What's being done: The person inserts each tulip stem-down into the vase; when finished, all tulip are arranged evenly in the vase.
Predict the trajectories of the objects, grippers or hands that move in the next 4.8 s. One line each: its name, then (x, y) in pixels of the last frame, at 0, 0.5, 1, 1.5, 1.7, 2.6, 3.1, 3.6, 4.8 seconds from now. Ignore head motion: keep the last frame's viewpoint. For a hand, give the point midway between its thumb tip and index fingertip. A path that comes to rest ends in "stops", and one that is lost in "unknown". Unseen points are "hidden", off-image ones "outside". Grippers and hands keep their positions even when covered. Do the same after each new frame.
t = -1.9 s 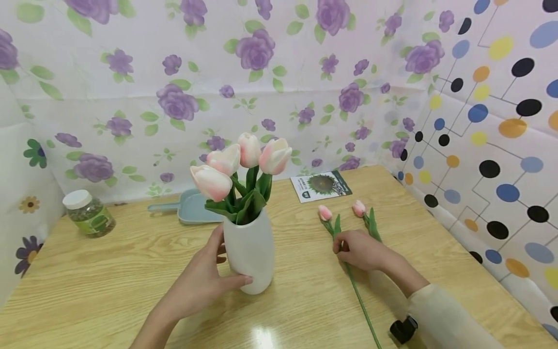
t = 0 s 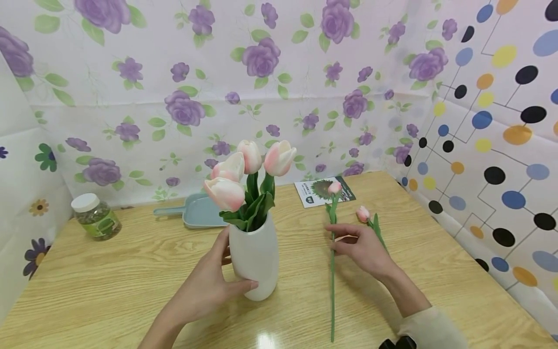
pink tulip with green stem: (333, 247) (336, 240) (336, 235) (336, 228) (335, 225) (329, 212) (325, 197) (326, 171) (346, 141)
right hand: (326, 235) (328, 229) (327, 227) (327, 223) (327, 220) (322, 210) (317, 198) (317, 173) (330, 145)

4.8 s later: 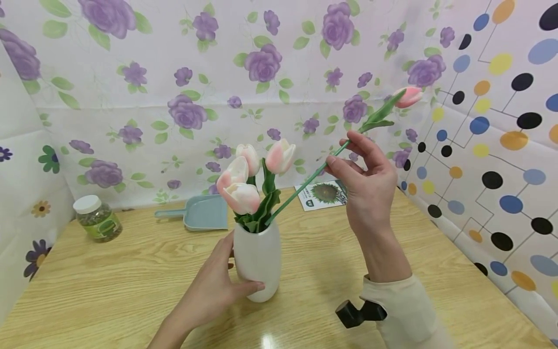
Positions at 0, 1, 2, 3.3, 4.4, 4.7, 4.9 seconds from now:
pink tulip with green stem: (347, 144) (355, 141) (331, 141) (315, 170) (286, 193) stops
right hand: (331, 149) (326, 159) (290, 191) (274, 217) (372, 220) (381, 236) (383, 247)

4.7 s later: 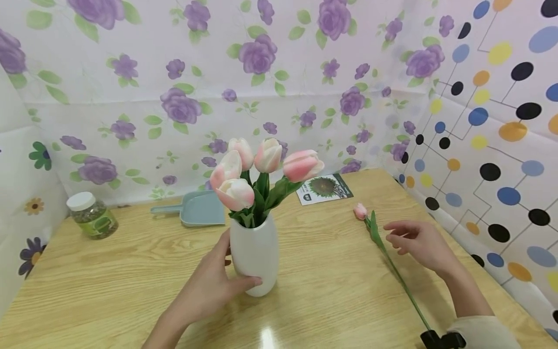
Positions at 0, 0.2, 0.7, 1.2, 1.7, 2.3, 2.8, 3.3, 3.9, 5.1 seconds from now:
pink tulip with green stem: (387, 256) (387, 256) (387, 256) (388, 259) (377, 255) (373, 235) (362, 230) (359, 223) (353, 217) (350, 190)
right hand: (379, 230) (380, 241) (382, 256) (376, 262) (367, 251) (365, 226) (356, 219) (350, 217) (344, 212) (342, 185)

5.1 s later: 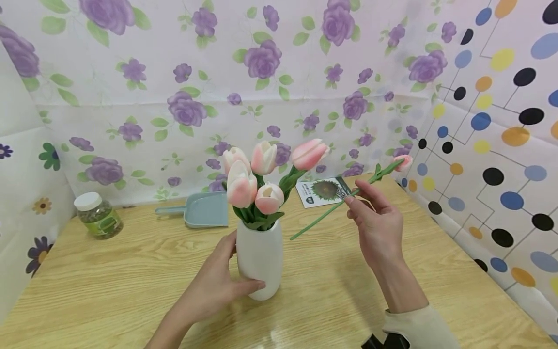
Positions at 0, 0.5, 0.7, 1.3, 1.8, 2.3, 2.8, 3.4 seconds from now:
pink tulip with green stem: (353, 193) (353, 183) (355, 180) (361, 170) (364, 155) (368, 143) (369, 139) (351, 147)
right hand: (345, 188) (345, 179) (345, 177) (345, 171) (340, 164) (330, 163) (315, 181) (294, 199)

